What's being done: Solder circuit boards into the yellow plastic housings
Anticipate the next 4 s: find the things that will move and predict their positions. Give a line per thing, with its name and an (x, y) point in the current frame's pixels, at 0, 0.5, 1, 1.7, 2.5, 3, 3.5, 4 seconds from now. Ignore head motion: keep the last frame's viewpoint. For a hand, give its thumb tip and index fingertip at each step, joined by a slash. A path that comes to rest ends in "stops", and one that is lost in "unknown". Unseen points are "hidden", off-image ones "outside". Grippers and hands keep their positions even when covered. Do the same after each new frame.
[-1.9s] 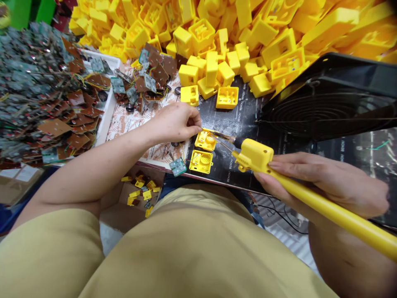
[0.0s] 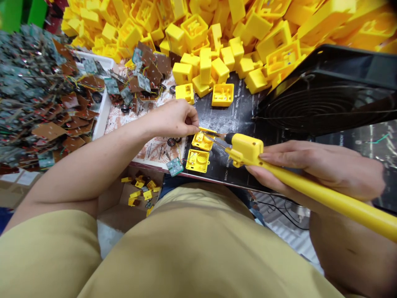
yellow soldering gun: hidden (284, 157) (284, 158) (283, 159) (311, 146) (312, 152) (284, 165) (271, 173)
left hand: (194, 130)/(192, 132) (194, 131)/(192, 133) (195, 131)/(194, 131) (193, 114)/(193, 115) (189, 134)/(194, 137) (189, 133)/(191, 137) (189, 134)/(190, 139) (192, 136)/(192, 139)

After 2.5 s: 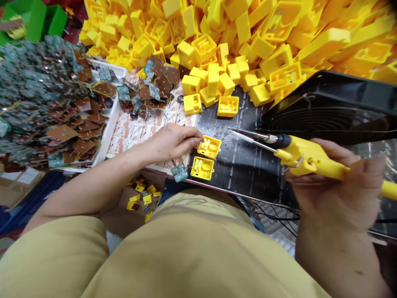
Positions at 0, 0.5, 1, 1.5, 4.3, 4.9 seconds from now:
yellow soldering gun: (313, 160) (315, 166) (288, 177) (276, 184) (302, 168) (237, 152)
yellow plastic housing: (202, 168) (202, 168) (202, 168) (202, 168) (218, 148) (210, 163)
left hand: (196, 142)/(200, 144) (195, 141)/(197, 144) (195, 141)/(196, 146) (198, 144)/(198, 146) (211, 133)/(220, 125) (163, 115)/(164, 120)
right hand: (364, 159)/(311, 144) (353, 162)/(322, 150) (282, 177)/(303, 156) (268, 186)/(287, 172) (249, 184)/(256, 168) (217, 174)/(217, 160)

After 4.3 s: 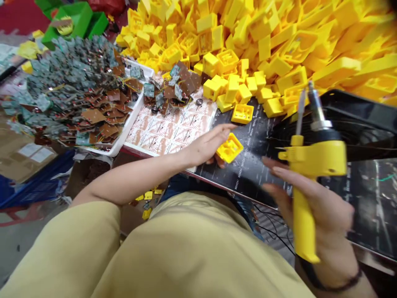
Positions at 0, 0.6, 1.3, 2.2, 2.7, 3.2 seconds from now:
yellow soldering gun: (310, 170) (248, 152) (244, 149) (234, 148) (258, 152) (287, 196)
yellow plastic housing: (230, 148) (222, 160) (217, 158) (221, 164) (216, 162) (217, 162)
green circuit board with wires: hidden hidden hidden (191, 146) (197, 148) (202, 150)
left hand: (227, 132)/(234, 127) (181, 113)/(181, 118) (200, 147)/(203, 149) (201, 151)/(201, 152) (206, 155)/(208, 157) (205, 154)/(207, 155)
right hand: (257, 183)/(267, 167) (226, 172)/(229, 157) (213, 173)/(222, 152) (215, 171)/(216, 153) (226, 171)/(233, 154) (284, 200)/(307, 176)

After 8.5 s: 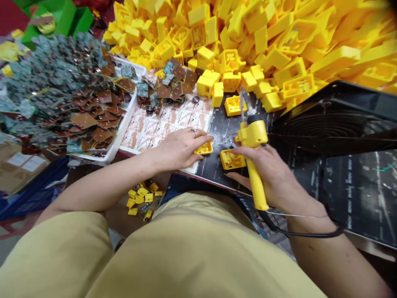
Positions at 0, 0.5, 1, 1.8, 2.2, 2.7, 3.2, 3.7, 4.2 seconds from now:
yellow soldering gun: (253, 145) (267, 150) (271, 147) (254, 151) (245, 150) (267, 164) (296, 184) (284, 187) (291, 182)
yellow plastic housing: (232, 159) (237, 164) (236, 164) (239, 167) (236, 166) stops
yellow plastic housing: (203, 147) (212, 159) (212, 159) (212, 159) (212, 159) (212, 159) (212, 156) stops
green circuit board with wires: hidden hidden (154, 41) (180, 155) (183, 156) (181, 154) (186, 156) (192, 157) (194, 156)
left hand: (201, 158)/(212, 141) (192, 84)/(187, 83) (153, 14)/(165, 9) (182, 132)/(172, 134) (189, 142)/(190, 142) (190, 141)/(189, 143) (204, 148)/(204, 151) (201, 147)/(206, 146) (202, 145)/(202, 148)
right hand: (231, 170)/(235, 154) (231, 174)/(244, 153) (230, 174)/(246, 150) (226, 177)/(232, 154) (221, 171)/(223, 153) unknown

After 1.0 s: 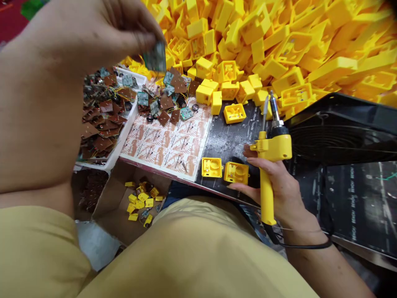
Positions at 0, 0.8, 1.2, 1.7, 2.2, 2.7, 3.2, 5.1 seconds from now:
yellow soldering gun: (272, 157) (255, 161) (245, 160) (267, 175) (297, 197) (285, 200) (291, 195) hidden
green circuit board with wires: (155, 56) (181, 163) (184, 164) (181, 162) (186, 164) (192, 165) (194, 164) hidden
left hand: (154, 34)/(165, 27) (182, 141)/(173, 142) (190, 150)/(190, 150) (190, 149)/(189, 151) (205, 156)/(205, 159) (202, 155)/(206, 154) (202, 153)/(203, 155) (202, 155)/(202, 161)
right hand: (231, 183)/(246, 160) (226, 186)/(232, 163) (221, 180)/(223, 162) unknown

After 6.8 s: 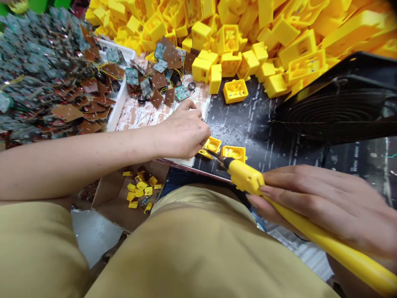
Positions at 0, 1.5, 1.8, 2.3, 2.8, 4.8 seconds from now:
yellow soldering gun: (264, 192) (320, 158) (293, 148) (268, 151) (257, 141) (287, 198)
yellow plastic housing: (233, 155) (233, 155) (233, 155) (231, 158) (222, 148) (215, 153)
yellow plastic housing: (210, 147) (211, 148) (209, 147) (165, 174) hidden hidden
left hand: (198, 141)/(193, 148) (198, 140)/(193, 146) (199, 135)/(198, 135) (180, 173)/(190, 160) unknown
right hand: (254, 194)/(269, 200) (281, 179)/(293, 150) (258, 161)/(261, 150) (234, 170)/(240, 162) (224, 162)/(232, 151) (280, 209)/(285, 195)

